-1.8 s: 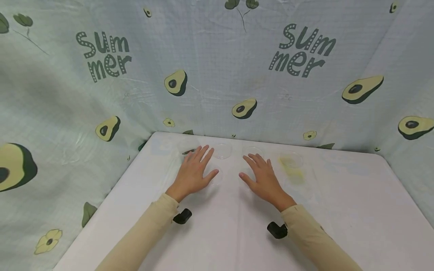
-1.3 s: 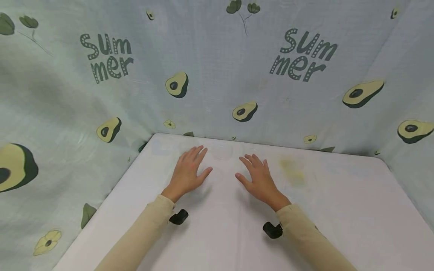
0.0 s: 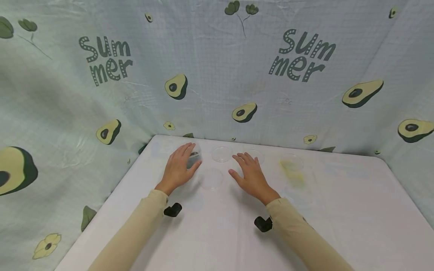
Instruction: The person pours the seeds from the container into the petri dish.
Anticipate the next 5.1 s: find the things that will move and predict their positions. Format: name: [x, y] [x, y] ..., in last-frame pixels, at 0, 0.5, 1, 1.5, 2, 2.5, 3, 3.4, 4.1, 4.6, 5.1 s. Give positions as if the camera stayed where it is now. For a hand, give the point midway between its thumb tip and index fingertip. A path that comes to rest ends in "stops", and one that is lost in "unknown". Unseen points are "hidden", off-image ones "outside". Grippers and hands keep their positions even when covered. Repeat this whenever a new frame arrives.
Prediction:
left hand: [194, 153] [190, 152] [186, 149] [184, 149] [184, 149] [185, 150] stops

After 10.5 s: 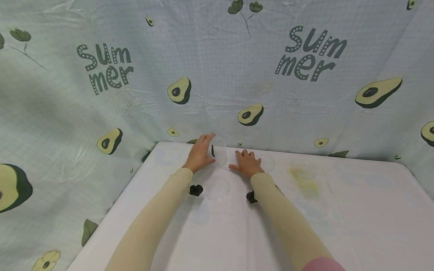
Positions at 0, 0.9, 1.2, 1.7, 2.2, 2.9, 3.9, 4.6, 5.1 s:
clear plastic container: [216, 151] [218, 151] [219, 151] [221, 151] [224, 150] [224, 150] [226, 149] [223, 147] [218, 146]
bunch of dark seeds: [213, 151] [215, 150] [216, 151] hidden hidden [225, 155] [228, 158] stops
left hand: [212, 147] [216, 146] [217, 146] [219, 145] [222, 145] [223, 144] [223, 143] [218, 143] [213, 144]

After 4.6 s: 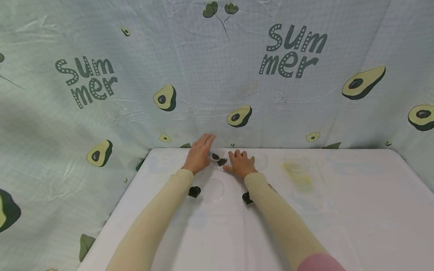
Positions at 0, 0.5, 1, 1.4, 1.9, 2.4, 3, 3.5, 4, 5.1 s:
clear plastic container: [214, 150] [209, 149] [202, 151] [197, 153] [193, 156] [191, 158] stops
left hand: [209, 146] [204, 147] [196, 150] [193, 151] [189, 155] stops

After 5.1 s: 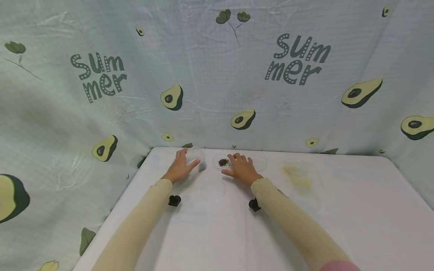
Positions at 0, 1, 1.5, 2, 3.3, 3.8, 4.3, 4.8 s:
clear petri dish lid: [214, 190] [214, 190] [214, 190] [214, 190] [214, 190] [219, 183] [222, 177] [226, 173]
right hand: [222, 164] [216, 176] [213, 183] [211, 189] [213, 189] [217, 182] [220, 178] [225, 173]

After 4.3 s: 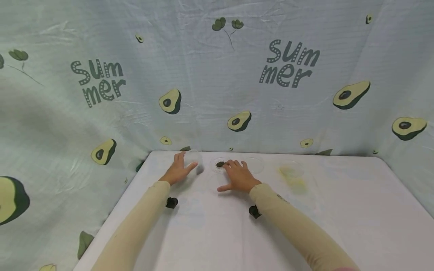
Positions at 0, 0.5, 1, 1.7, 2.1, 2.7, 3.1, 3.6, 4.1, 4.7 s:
clear petri dish lid: [220, 178] [223, 175] [225, 174] [224, 172] [223, 170] [221, 166] [222, 164] [221, 163] [221, 164] [218, 166]
right hand: [218, 179] [222, 174] [223, 175] [222, 173] [221, 172] [220, 168] [221, 166] [219, 165] [219, 165] [216, 168]

